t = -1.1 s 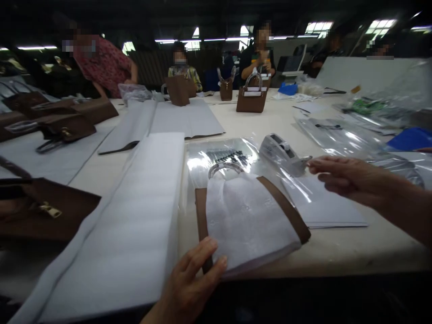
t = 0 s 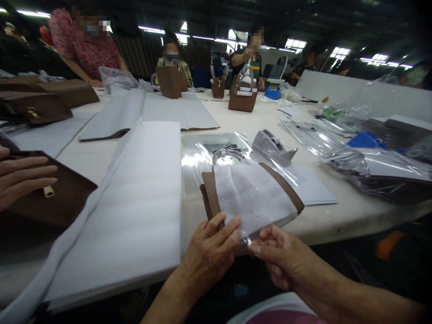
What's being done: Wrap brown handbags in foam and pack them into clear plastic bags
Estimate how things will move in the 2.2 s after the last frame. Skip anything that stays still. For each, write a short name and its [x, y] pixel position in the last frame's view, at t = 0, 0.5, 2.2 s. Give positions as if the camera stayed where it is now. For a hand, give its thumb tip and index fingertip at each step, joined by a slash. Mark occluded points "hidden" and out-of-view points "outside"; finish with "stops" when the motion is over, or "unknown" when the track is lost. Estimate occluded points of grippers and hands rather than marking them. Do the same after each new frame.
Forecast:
brown handbag wrapped in white foam: [248, 197] [252, 197] [298, 198]
left hand: [230, 246]/[241, 235] [230, 248]/[250, 243] [222, 223]/[223, 201]
right hand: [250, 242]/[262, 239] [275, 249]/[276, 251] [297, 150]/[298, 161]

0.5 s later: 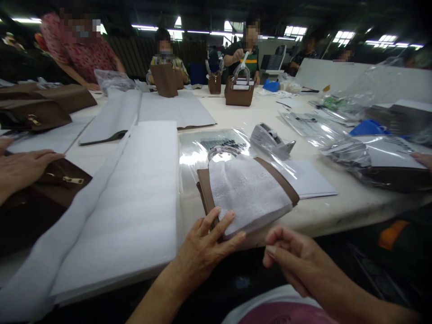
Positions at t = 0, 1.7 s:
brown handbag wrapped in white foam: [245, 192] [283, 190]
left hand: [224, 242]/[243, 237] [211, 218]/[212, 197]
right hand: [266, 242]/[268, 243] [282, 142]/[285, 153]

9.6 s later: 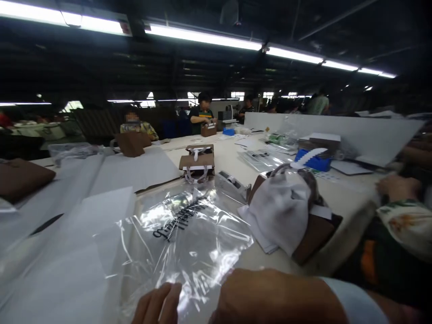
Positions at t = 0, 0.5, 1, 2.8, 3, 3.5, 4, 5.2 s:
brown handbag wrapped in white foam: [292, 212] [295, 210] hidden hidden [242, 265] [237, 268] [238, 271] [211, 249]
clear printed plastic bag: hidden [187, 240] [179, 244] [182, 223] [183, 225] [190, 220] [191, 223] [198, 243]

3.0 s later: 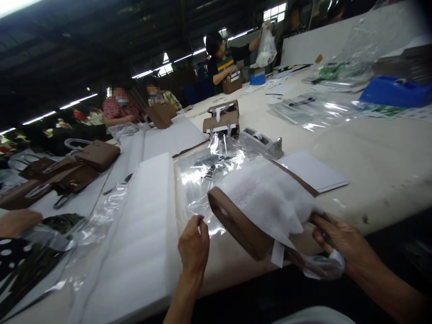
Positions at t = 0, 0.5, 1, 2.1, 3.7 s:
brown handbag wrapped in white foam: [267, 211] [262, 213] [263, 214] [237, 197] [215, 181]
clear printed plastic bag: [209, 178] [214, 172] [216, 176] [222, 189] [213, 190]
left hand: [204, 225]/[205, 218] [215, 213]/[219, 208] [244, 173]/[246, 164] [214, 233]/[206, 226] [195, 222]/[182, 215]
right hand: [309, 216]/[306, 217] [307, 214]/[302, 211] [307, 210]/[299, 208] [280, 198]/[274, 197] [243, 175]/[242, 181]

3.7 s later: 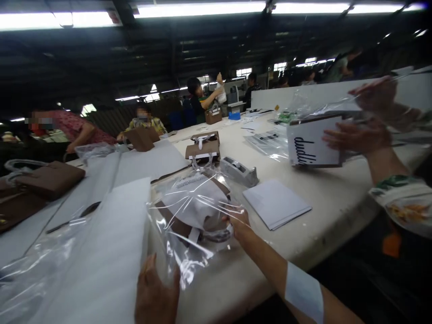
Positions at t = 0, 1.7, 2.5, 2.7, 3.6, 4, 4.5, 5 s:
clear printed plastic bag: [194, 221] [195, 218] [195, 218] [195, 218] [195, 218] [194, 209] [194, 218] [197, 213]
white paper sheet: [277, 202] [273, 199] [280, 219] [267, 226] [275, 276] [239, 274] [215, 224] [190, 194]
left hand: [173, 263]/[158, 254] [277, 223]/[275, 212] [272, 241]/[266, 230] [260, 254]/[262, 254] unknown
right hand: [224, 203]/[224, 209] [265, 183]/[265, 184] [298, 192]/[296, 187] [297, 221]/[292, 205] [304, 274]/[304, 282] [267, 262]/[262, 260] [237, 227]/[240, 230] [202, 196]/[206, 200]

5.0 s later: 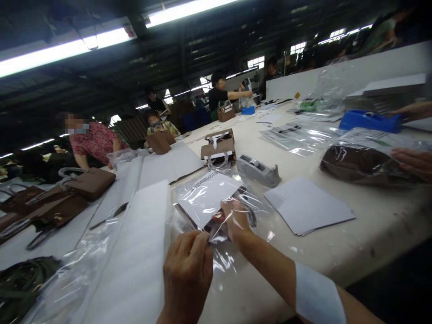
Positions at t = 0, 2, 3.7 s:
left hand: [208, 242]/[211, 233] [239, 244]/[240, 235] [220, 214]/[224, 206]
right hand: [221, 200]/[225, 203] [369, 319]/[353, 310] [254, 216]/[264, 213]

